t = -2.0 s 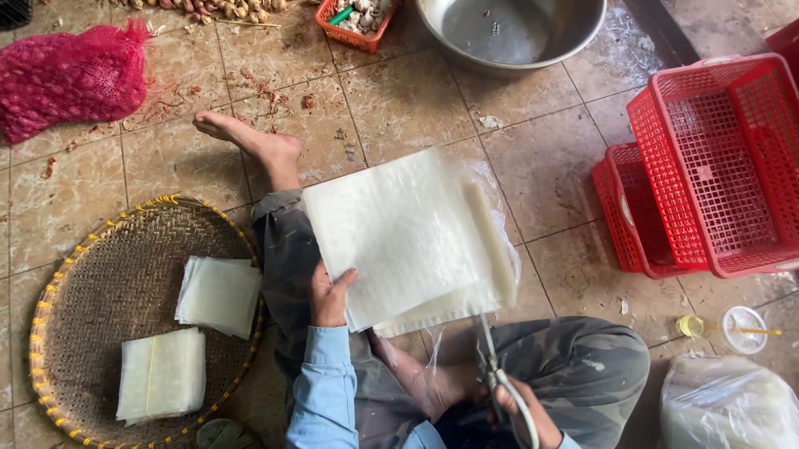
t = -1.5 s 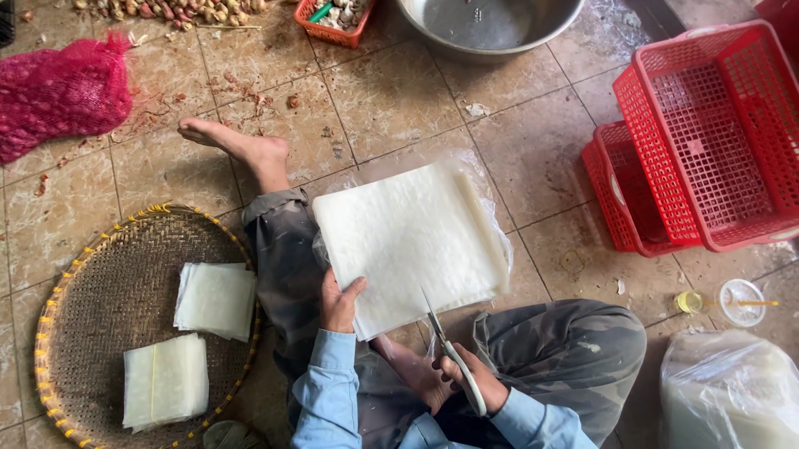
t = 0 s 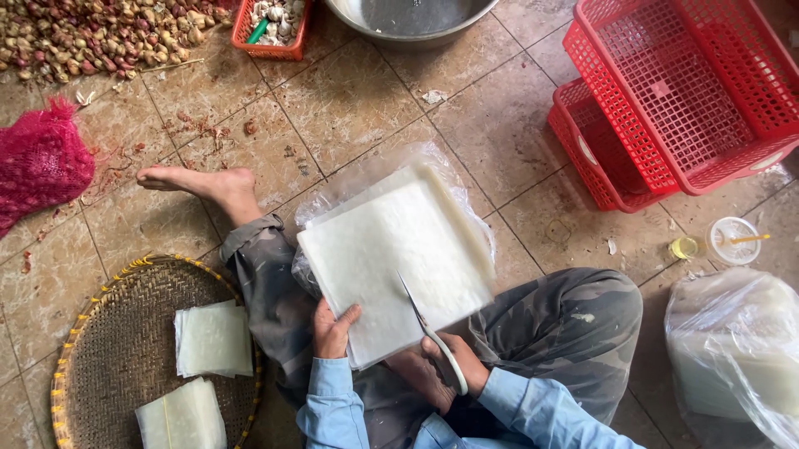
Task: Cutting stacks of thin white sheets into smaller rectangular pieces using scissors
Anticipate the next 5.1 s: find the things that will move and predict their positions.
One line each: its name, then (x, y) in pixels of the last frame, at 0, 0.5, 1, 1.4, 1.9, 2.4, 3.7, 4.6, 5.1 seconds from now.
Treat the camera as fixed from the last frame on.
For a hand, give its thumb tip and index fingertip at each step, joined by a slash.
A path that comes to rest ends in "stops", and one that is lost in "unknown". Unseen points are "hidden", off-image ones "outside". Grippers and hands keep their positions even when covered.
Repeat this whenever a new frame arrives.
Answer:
white-handled scissors: (427, 329) (428, 328) (433, 328) (449, 325) (423, 299) (419, 301) (402, 260) (420, 248) (444, 257)
stack of thin white sheets: (395, 272) (398, 271) (398, 271) (395, 270) (394, 267) (396, 271) (366, 288) (388, 290) (388, 272)
left hand: (357, 311)/(346, 289) (358, 309)/(350, 288) (357, 307)/(348, 287) (356, 306)/(346, 287) (364, 306)/(357, 286) (364, 307)/(353, 284) (364, 312)/(357, 292) (368, 316)/(367, 290) (372, 328)/(365, 315)
right hand: (425, 341)/(429, 358) (421, 340)/(422, 356) (435, 328)/(431, 363) (447, 321)/(460, 366) (420, 296)/(408, 306) (416, 305)/(419, 334) (393, 249)/(399, 287) (408, 285)/(420, 282) (411, 283)/(419, 274)

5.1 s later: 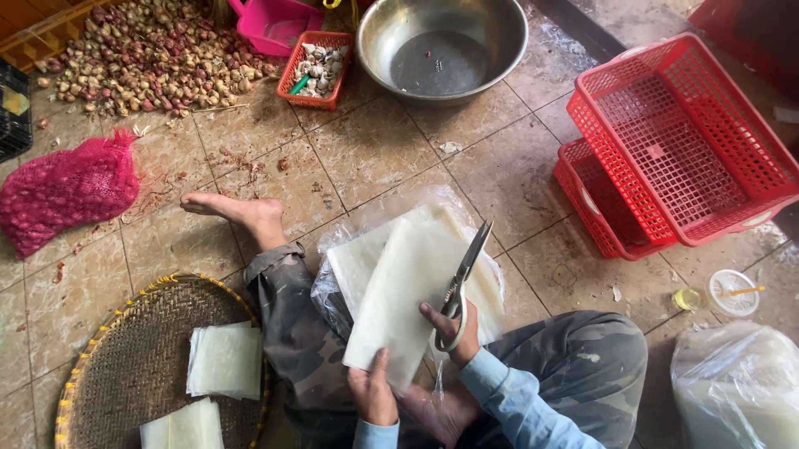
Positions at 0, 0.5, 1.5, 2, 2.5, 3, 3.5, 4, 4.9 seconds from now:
white-handled scissors: (457, 287) (467, 362) (446, 356) (438, 346) (432, 342) (421, 333) (420, 328) (460, 264) (442, 290)
stack of thin white sheets: (402, 299) (388, 291) (408, 300) (413, 308) (412, 316) (399, 321) (371, 335) (426, 294) (414, 308)
left hand: (384, 353)/(378, 340) (352, 336)/(348, 325) (368, 341)/(364, 334) (372, 345)/(368, 331) (374, 350)/(371, 333) (372, 347)/(370, 329) (359, 349)/(356, 334) (423, 306)/(400, 296) (417, 311)/(392, 302)
right hand: (425, 309)/(432, 301) (471, 391)/(467, 374) (441, 375)/(452, 380) (436, 364)/(445, 372) (429, 354)/(436, 371) (417, 344)/(436, 365) (417, 336)/(430, 358) (461, 282)/(469, 271) (457, 318)/(455, 296)

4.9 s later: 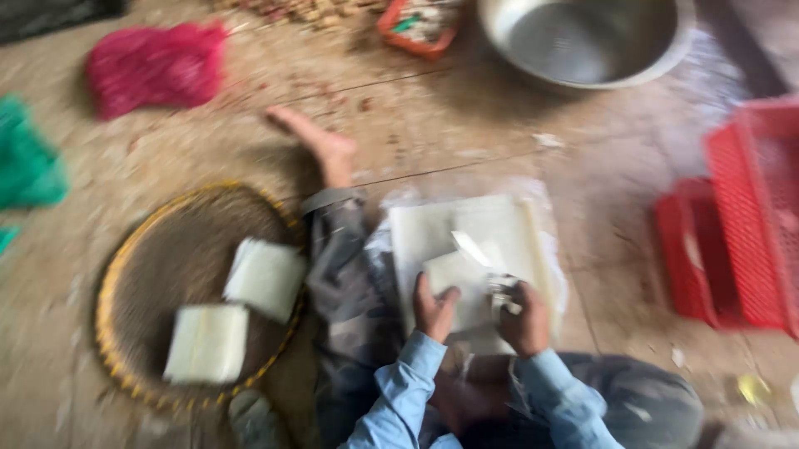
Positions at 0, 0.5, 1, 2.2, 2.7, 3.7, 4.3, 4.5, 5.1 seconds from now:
white-handled scissors: (496, 277) (509, 284) (534, 273) (510, 280) (562, 338) (574, 279) (539, 252) (546, 257) (491, 350)
stack of thin white sheets: (459, 284) (245, 289) (270, 268) stops
rectangular half stack of white sheets: (489, 231) (489, 231) (489, 231) (500, 278) (459, 270) (486, 269) (470, 264) (470, 263) (459, 254)
left hand: (464, 288)/(441, 271) (240, 306)/(220, 306) (255, 296)/(218, 307) (483, 291)/(474, 280) (449, 302)/(445, 290) (432, 278)/(426, 267) (430, 286)/(411, 261) (424, 285)/(415, 266) (409, 289)/(403, 262)
right hand: (501, 309)/(507, 287) (502, 300)/(520, 292) (525, 292)/(550, 281) (513, 311)/(531, 295) (519, 341)/(538, 338) (539, 280)/(559, 283) (526, 270)/(545, 271) (530, 268)/(551, 273) (484, 368)/(479, 358)

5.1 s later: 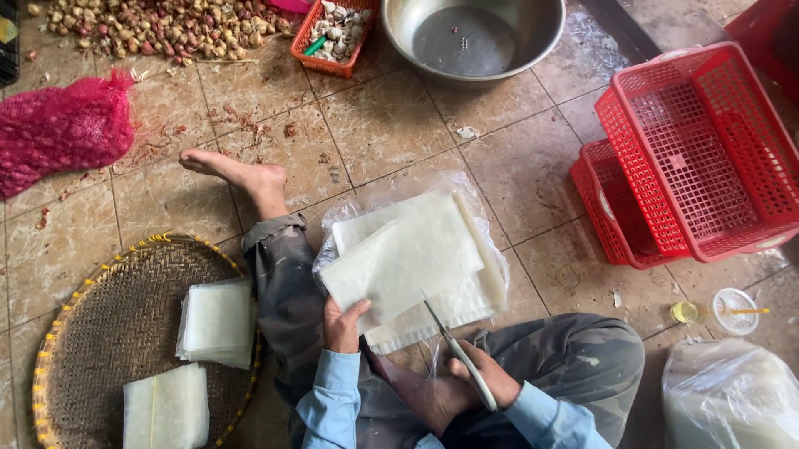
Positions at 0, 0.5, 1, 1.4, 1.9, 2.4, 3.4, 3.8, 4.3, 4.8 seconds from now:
white-handled scissors: (454, 347) (445, 332) (444, 331) (444, 334) (435, 329) (432, 321) (422, 299) (499, 271) (458, 279) (467, 285)
rectangular half stack of white sheets: (402, 262) (409, 266) (409, 261) (411, 265) (410, 271) (414, 282) (401, 295) (410, 296) (434, 270) (429, 277)
left hand: (365, 307)/(354, 281) (373, 309)/(361, 284) (374, 312)/(360, 285) (376, 313)/(362, 284) (376, 317)/(364, 292) (378, 325)/(372, 300) (373, 326)/(368, 306) (405, 316)/(373, 293) (436, 295)/(412, 276) (417, 294)/(405, 277)
right hand: (450, 366)/(446, 357) (443, 355)/(439, 348) (443, 355)/(440, 350) (439, 357)/(452, 368) (431, 348)/(443, 364) (426, 329)/(432, 349) (420, 300)/(428, 330) (478, 296)/(487, 295) (464, 305)/(476, 291) (477, 310)/(481, 289)

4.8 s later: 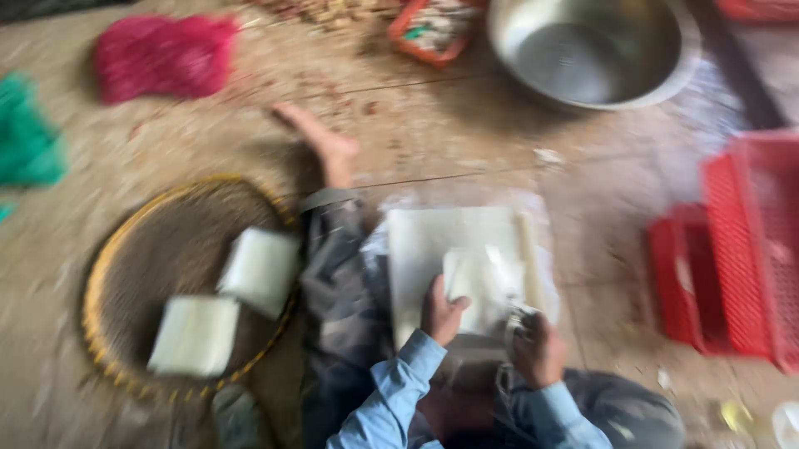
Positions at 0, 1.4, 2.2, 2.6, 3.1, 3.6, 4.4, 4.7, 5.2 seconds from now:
white-handled scissors: (514, 308) (539, 298) (545, 304) (555, 307) (557, 307) (587, 328) (595, 356) (611, 352) (619, 350)
rectangular half stack of white sheets: (481, 287) (271, 265) stops
stack of thin white sheets: hidden (459, 280) (484, 277) (484, 274) (490, 270) (508, 288) (519, 316) (528, 308) (536, 307)
left hand: (464, 300)/(456, 280) (418, 303)/(386, 278) (451, 324)/(451, 294) (429, 305)/(424, 285) (438, 293)/(428, 274) (461, 326)/(466, 305) (455, 338)/(450, 317) (464, 318)/(446, 300) (459, 308)/(452, 297)
right hand: (517, 336)/(528, 316) (540, 323)/(555, 307) (540, 320)/(559, 309) (544, 319)/(561, 318) (544, 320)/(564, 319) (563, 337)/(579, 334) (571, 371)/(588, 372) (582, 365)/(597, 362) (593, 359)/(605, 356)

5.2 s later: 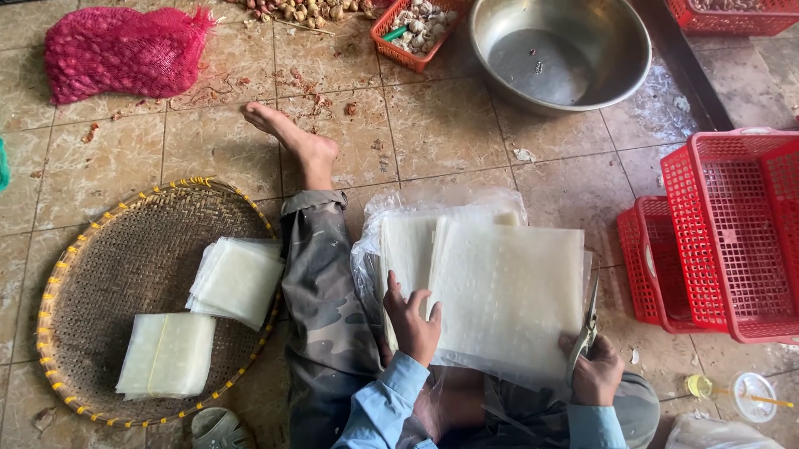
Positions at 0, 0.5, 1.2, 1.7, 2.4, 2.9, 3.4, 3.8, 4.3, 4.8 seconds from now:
white-handled scissors: (587, 332) (587, 343) (510, 317) (508, 311) (555, 291) (542, 276) (540, 269) (542, 360) (464, 382) (462, 375)
stack of thin white sheets: (509, 299) (501, 308) (433, 309) (428, 308) (442, 309) (442, 290) (437, 263) (416, 268) (420, 253) (431, 264)
left hand: (439, 308)/(431, 297) (389, 318)/(378, 295) (387, 328)/(379, 321) (372, 340)/(368, 325) (371, 296)/(384, 294) (401, 292)/(397, 283) (400, 297)/(390, 294) (388, 300)/(383, 291) (386, 293)/(380, 278) (395, 303)/(390, 289)
right hand: (565, 343)/(575, 339) (564, 354)/(575, 349) (495, 335)/(508, 333) (490, 327)/(509, 321) (518, 307)/(540, 291) (502, 283)/(524, 280) (509, 283)/(527, 281) (531, 389)/(522, 381) (459, 401)/(455, 394) (449, 391)/(460, 404)

